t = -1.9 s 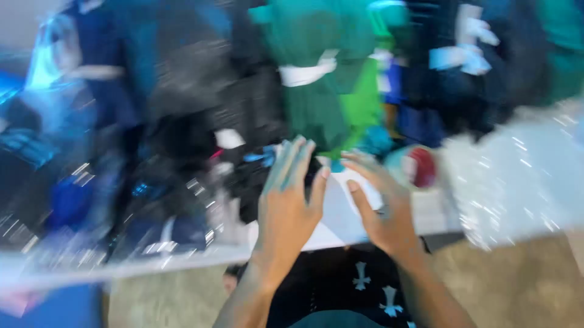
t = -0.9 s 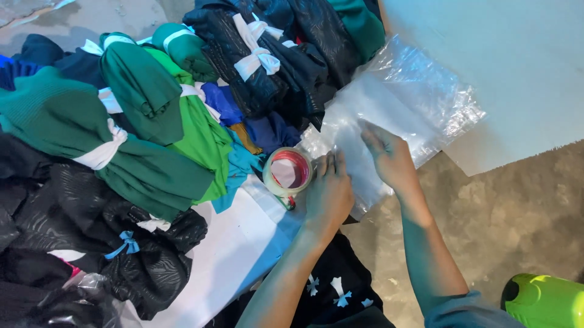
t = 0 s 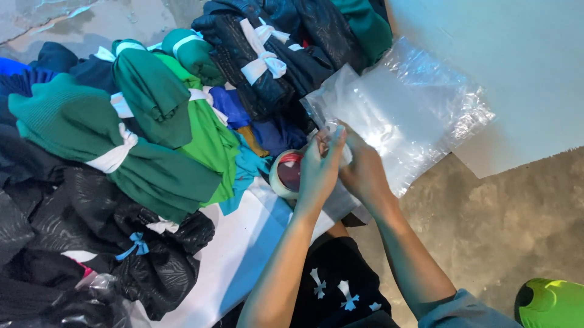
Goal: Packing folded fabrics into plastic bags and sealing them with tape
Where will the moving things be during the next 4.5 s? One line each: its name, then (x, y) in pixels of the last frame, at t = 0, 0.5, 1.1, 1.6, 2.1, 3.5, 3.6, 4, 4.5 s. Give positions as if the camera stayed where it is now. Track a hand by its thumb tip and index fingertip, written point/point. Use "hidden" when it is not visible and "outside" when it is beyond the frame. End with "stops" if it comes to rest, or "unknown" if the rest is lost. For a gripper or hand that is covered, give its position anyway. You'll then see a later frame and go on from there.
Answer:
clear plastic bag: (370, 128) (357, 138) (254, 163) (149, 261) (161, 279) (152, 282) (156, 284) (135, 297) (163, 257)
small black fabric roll with white tie: (258, 70) (258, 70) (258, 70) (258, 70) (258, 70) (258, 70) (258, 70) (258, 70) (245, 77)
left hand: (348, 131)/(333, 130) (320, 141)/(323, 137) (205, 184)/(206, 174) (38, 304)/(14, 327) (186, 250)/(164, 242) (220, 250)/(216, 246) (220, 248)/(215, 247) (227, 243)/(221, 243) (223, 242)/(221, 239)
right hand: (337, 152)/(333, 125) (347, 137)/(361, 111) (335, 126)/(331, 132) (233, 188)/(228, 193) (233, 200)/(232, 204) (229, 236)/(209, 219) (234, 235)/(218, 214) (247, 164)/(244, 141) (229, 80)/(246, 67)

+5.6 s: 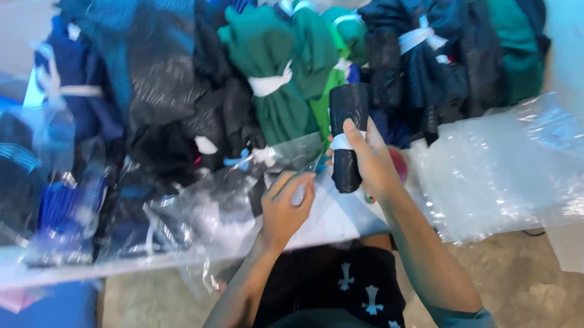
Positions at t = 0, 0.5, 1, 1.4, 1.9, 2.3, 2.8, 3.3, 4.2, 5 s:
clear plastic bag: (233, 208) (244, 200) (251, 200) (264, 201) (264, 200) (280, 192) (282, 191) (289, 185) (296, 177) (298, 182)
small black fabric roll with white tie: (348, 138) (353, 146) (336, 165) (317, 173) (308, 185) (288, 188) (279, 186) (271, 184) (260, 171) (245, 173)
left hand: (310, 180)/(314, 176) (315, 187)/(327, 179) (326, 179)/(333, 168) (341, 193)/(351, 186) (338, 175)/(325, 145) (353, 177)/(354, 167) (311, 176)/(311, 158) (310, 166)/(304, 157) (328, 192)/(311, 153) (297, 173)/(300, 148)
right hand: (339, 117)/(348, 109) (341, 147)/(361, 135) (328, 167)/(339, 151) (348, 190)/(339, 165) (329, 178)/(323, 169) (336, 185)/(323, 174) (319, 185)/(310, 178) (303, 196)/(305, 192) (312, 182)/(303, 176) (317, 179)/(291, 177)

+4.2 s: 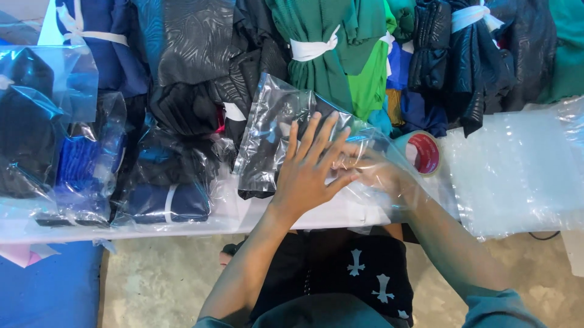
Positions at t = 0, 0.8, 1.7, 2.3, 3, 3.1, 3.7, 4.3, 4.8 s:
clear plastic bag: (324, 155) (326, 160) (346, 162) (339, 157) (336, 148) (337, 151) (335, 152) (342, 156) (339, 157)
small black fabric roll with white tie: (283, 146) (270, 146) (274, 149) (264, 153) (263, 154) (266, 154) (276, 156) (287, 161) (296, 162)
left hand: (361, 173)/(350, 130) (332, 150)/(339, 124) (310, 145)/(302, 118) (300, 144)/(293, 113) (285, 149)/(292, 119) (301, 150)/(293, 120) (323, 150)/(298, 120) (323, 152)/(314, 121) (326, 155)/(319, 121)
right hand: (337, 162)/(328, 154) (341, 159)/(313, 154) (355, 142)/(333, 137) (462, 174)/(399, 162) (418, 179)/(417, 175) (436, 173)/(458, 154) (350, 182)/(355, 157) (352, 178)/(352, 157) (354, 176)/(351, 156)

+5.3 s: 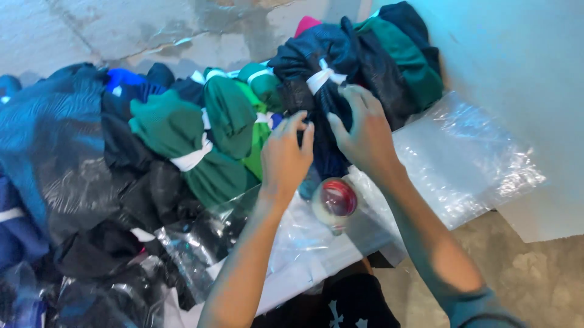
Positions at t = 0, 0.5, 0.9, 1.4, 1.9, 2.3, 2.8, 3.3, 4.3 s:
long black patterned fabric bundle with white tie: (323, 82) (331, 78) (274, 157) (240, 227) (245, 220) (252, 218) (252, 217) (268, 221) (240, 223)
left hand: (313, 127)/(306, 115) (327, 81)/(314, 89) (271, 115)/(269, 116) (219, 189)/(193, 169) (207, 196)/(225, 182) (248, 236)/(234, 192) (239, 214)/(237, 184) (259, 234)/(248, 212) (240, 247)/(237, 232)
right hand: (331, 114)/(340, 91) (334, 101)/(346, 84) (279, 189)/(287, 161) (252, 242)/(251, 237) (269, 230)/(265, 224) (279, 219)/(280, 214) (281, 214)/(280, 214) (315, 182)/(294, 195) (264, 188)/(252, 173)

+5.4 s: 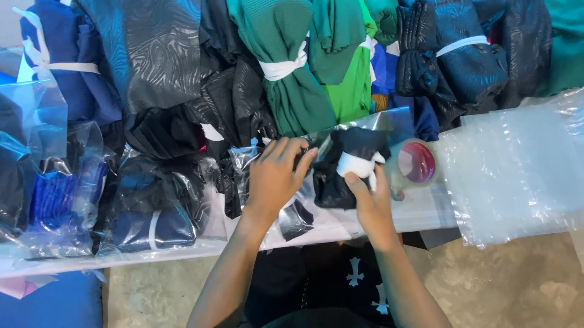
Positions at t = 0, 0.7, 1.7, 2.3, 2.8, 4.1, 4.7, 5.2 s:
clear plastic bag: (319, 178) (314, 177) (343, 187) (362, 176) (369, 177) (367, 174) (372, 171) (371, 169)
long black patterned fabric bundle with white tie: (353, 167) hidden (435, 125) (437, 112) (429, 114) (422, 134) (409, 145) (403, 146)
left hand: (318, 153)/(307, 147) (406, 141)/(388, 132) (393, 120)/(398, 126) (393, 120)/(385, 135) (403, 114)/(391, 133) (400, 100)/(394, 118) (402, 88)/(391, 112) (397, 89)/(383, 111)
right hand: (341, 169)/(361, 154) (356, 167)/(354, 154) (446, 130)/(434, 123) (421, 110)/(453, 90) (412, 118)/(448, 99) (409, 138)/(432, 113) (404, 151)/(420, 126) (398, 161)/(410, 122)

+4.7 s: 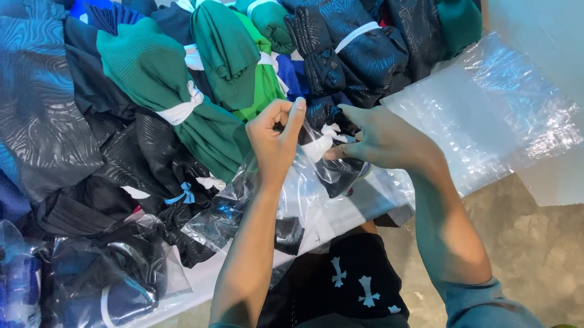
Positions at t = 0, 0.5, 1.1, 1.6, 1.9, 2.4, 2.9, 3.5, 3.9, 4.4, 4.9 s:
clear plastic bag: (283, 196) (281, 195) (278, 193) (275, 194) (276, 196) (280, 193) (268, 192) (275, 183) (272, 180) (298, 167) (280, 172)
long black patterned fabric bundle with white tie: (332, 148) (324, 152) (332, 132) (330, 145) (324, 157) (316, 155) (309, 173) (309, 175) (280, 168) (291, 164) (274, 165)
left hand: (300, 99)/(300, 124) (296, 101)/(290, 126) (301, 97)/(282, 95) (306, 101)/(295, 135) (307, 107)/(306, 126) (316, 107)/(305, 127) (338, 109)/(320, 136) (311, 136)/(293, 117) (200, 196)/(146, 190) (255, 180)/(197, 165) (296, 180)/(281, 157)
right hand: (325, 157)/(339, 126) (322, 169)/(326, 126) (328, 141)/(338, 86) (346, 158)/(322, 119) (335, 164)/(329, 153) (313, 162)/(337, 151) (310, 186)/(299, 177) (318, 170)/(306, 151) (286, 175)/(283, 155) (299, 169)/(291, 161) (331, 175)/(326, 178)

